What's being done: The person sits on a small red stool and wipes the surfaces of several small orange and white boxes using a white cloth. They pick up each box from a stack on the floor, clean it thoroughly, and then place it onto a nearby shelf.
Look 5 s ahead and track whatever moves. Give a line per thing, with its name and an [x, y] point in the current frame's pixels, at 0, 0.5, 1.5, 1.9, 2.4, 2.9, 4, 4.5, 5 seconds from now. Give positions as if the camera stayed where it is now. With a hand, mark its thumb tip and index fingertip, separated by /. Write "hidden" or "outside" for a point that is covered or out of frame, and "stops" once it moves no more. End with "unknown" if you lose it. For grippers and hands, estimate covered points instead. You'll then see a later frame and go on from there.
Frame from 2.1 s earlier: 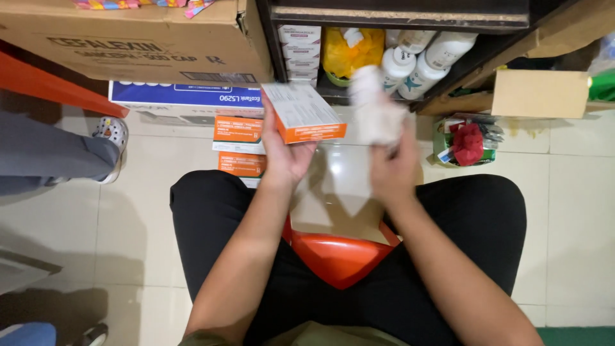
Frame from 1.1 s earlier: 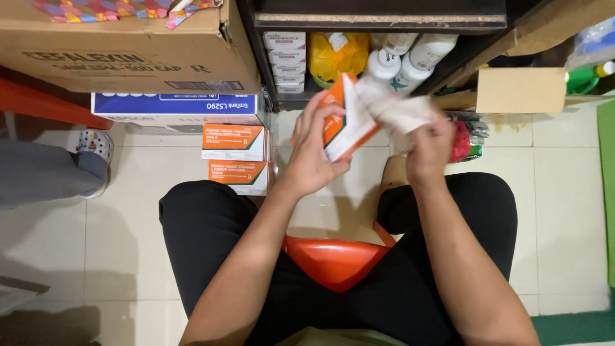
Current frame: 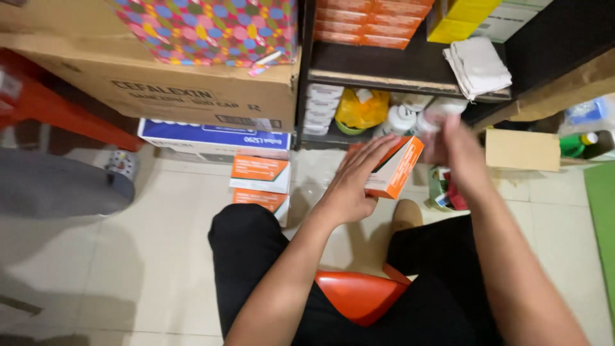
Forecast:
white cloth: [478, 66] [478, 66] [478, 66] [478, 66] [478, 66] [478, 66] hidden [471, 87] [429, 164]
orange and white medicine box: [386, 165] [405, 183] outside outside hidden hidden hidden hidden hidden
orange and white medicine box: [259, 173] [259, 173] [259, 173] [259, 173] [259, 173] [259, 173] [320, 177] [390, 165] [381, 160]
left hand: [370, 199]/[399, 139] [380, 201]/[390, 163] [359, 170]/[345, 142] [356, 176]/[344, 148] [357, 180]/[349, 154] [336, 198]/[329, 179] [302, 171]/[292, 175] [357, 204]/[365, 193] [354, 169]/[363, 156]
right hand: [451, 115]/[424, 122] [443, 214]/[449, 189] [524, 41]/[537, 17] outside outside [368, 124]/[373, 121] [343, 177]/[340, 173] [457, 85]/[468, 81] [407, 182]/[419, 165]

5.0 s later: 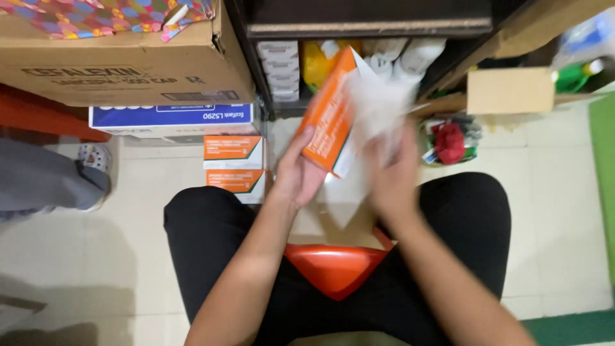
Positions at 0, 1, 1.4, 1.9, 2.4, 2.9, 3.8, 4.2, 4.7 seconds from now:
white cloth: [381, 108] [343, 125] [368, 111] [322, 169] [385, 127] [324, 151] [397, 120] [358, 113] [367, 110]
orange and white medicine box: [336, 111] [337, 143] [353, 161] [317, 115] [332, 134] [337, 122] [342, 122] [338, 135] [336, 135]
left hand: [311, 126]/[325, 110] [314, 148]/[330, 139] [328, 151]/[336, 131] [269, 122]/[285, 110] [305, 131]/[308, 115] [298, 141]/[310, 131] [310, 128]/[306, 122] [325, 150]/[325, 125] [293, 131]/[343, 132]
right hand: [372, 136]/[390, 115] [342, 157]/[342, 109] [355, 134]/[367, 101] [320, 184]/[298, 165] [432, 114]/[391, 100] [334, 168]/[324, 130] [372, 134]/[382, 120] [355, 142]/[357, 119] [351, 131]/[359, 115]

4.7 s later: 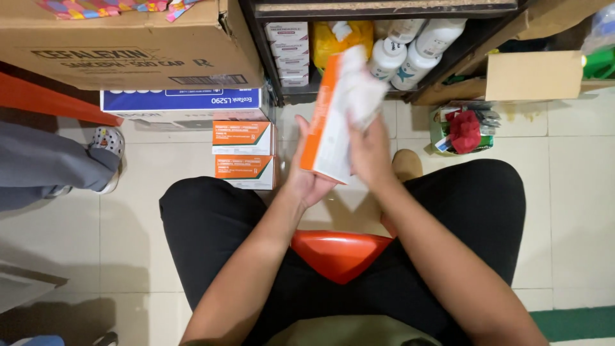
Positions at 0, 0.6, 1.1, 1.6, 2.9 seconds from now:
white cloth: [363, 91] [366, 94] [293, 154] [361, 102] [369, 112]
orange and white medicine box: [331, 117] [332, 121] [284, 122] [278, 111] [332, 120]
left hand: [290, 116]/[342, 116] [307, 121]/[333, 120] [262, 113]/[309, 111] [280, 112]/[282, 106] [331, 165]/[319, 102]
right hand: [349, 116]/[360, 99] [350, 121]/[361, 108] [312, 160]/[285, 138] [369, 121]/[368, 114] [380, 131]/[373, 117]

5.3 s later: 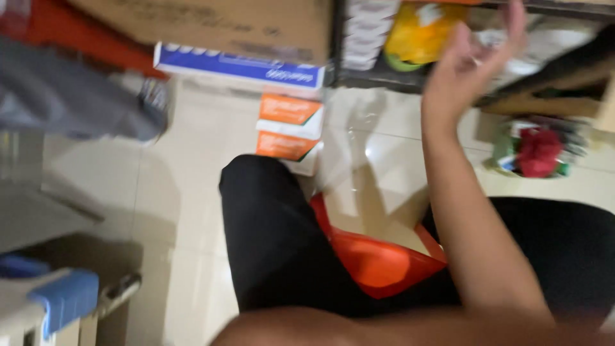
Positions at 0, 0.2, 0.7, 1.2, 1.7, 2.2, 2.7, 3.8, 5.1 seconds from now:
white cloth: hidden hidden hidden outside outside [566, 95] [416, 112] [417, 163] [381, 182]
orange and white medicine box: [286, 152] [285, 158] [283, 169] [328, 96] [483, 116] [463, 123] [403, 172] [419, 139] [403, 110]
right hand: [452, 34]/[504, 16] [372, 133]/[377, 120] [304, 192]/[311, 175] [387, 122]/[397, 93] outside [547, 100]/[555, 79] [408, 143]/[427, 101] [416, 177]/[437, 134] [380, 214]/[393, 159]

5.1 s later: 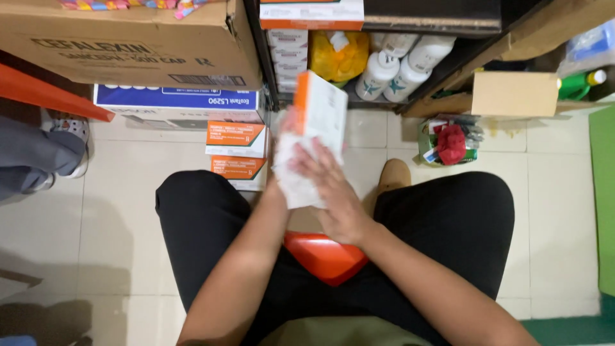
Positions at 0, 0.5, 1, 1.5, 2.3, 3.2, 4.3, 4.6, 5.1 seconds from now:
white cloth: [300, 171] [312, 163] [314, 146] [395, 105] [383, 95] outside stops
orange and white medicine box: [320, 115] [281, 121] [278, 137] [315, 130] [353, 145] [329, 125] outside outside outside
left hand: [292, 117]/[328, 121] [238, 107]/[276, 95] [253, 126]/[289, 115] [333, 139]/[306, 84] [364, 180]/[363, 118] [353, 159]/[353, 108] [338, 139]/[313, 86] [341, 144]/[319, 93] [326, 144]/[308, 95]
right hand: [305, 199]/[305, 151] [311, 176]/[313, 139] [321, 167]/[293, 144] [408, 111]/[404, 96] [389, 104]/[385, 102] [358, 141]/[362, 110] [323, 31]/outside [324, 27]/outside [330, 32]/outside

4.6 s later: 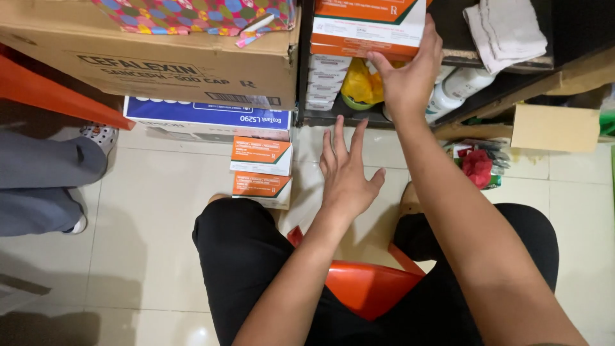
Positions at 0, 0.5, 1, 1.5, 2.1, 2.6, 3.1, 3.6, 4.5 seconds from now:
white cloth: [506, 32] [506, 32] [506, 32] [506, 32] [506, 32] [502, 57] [405, 174] [420, 148] [460, 139]
orange and white medicine box: [368, 21] [438, 52] stops
orange and white medicine box: [261, 155] [261, 155] [261, 155] [258, 162] [405, 150] [388, 166] [435, 176] [400, 183] [406, 169]
left hand: [380, 174]/[362, 123] [371, 177]/[357, 127] [207, 175]/[203, 168] [232, 171]/[225, 170] [359, 194]/[364, 165] [362, 176]/[367, 169] [378, 173]/[398, 169] [357, 165]/[390, 157] [393, 199]/[377, 163]
right hand: [370, 56]/[425, 15] [376, 62]/[445, 34] [283, 188]/[295, 171] [288, 182]/[286, 171] [496, 54]/[496, 40] [517, 60]/[516, 54] [392, 197]/[410, 182] [406, 172]/[425, 136] [448, 151]/[451, 140]

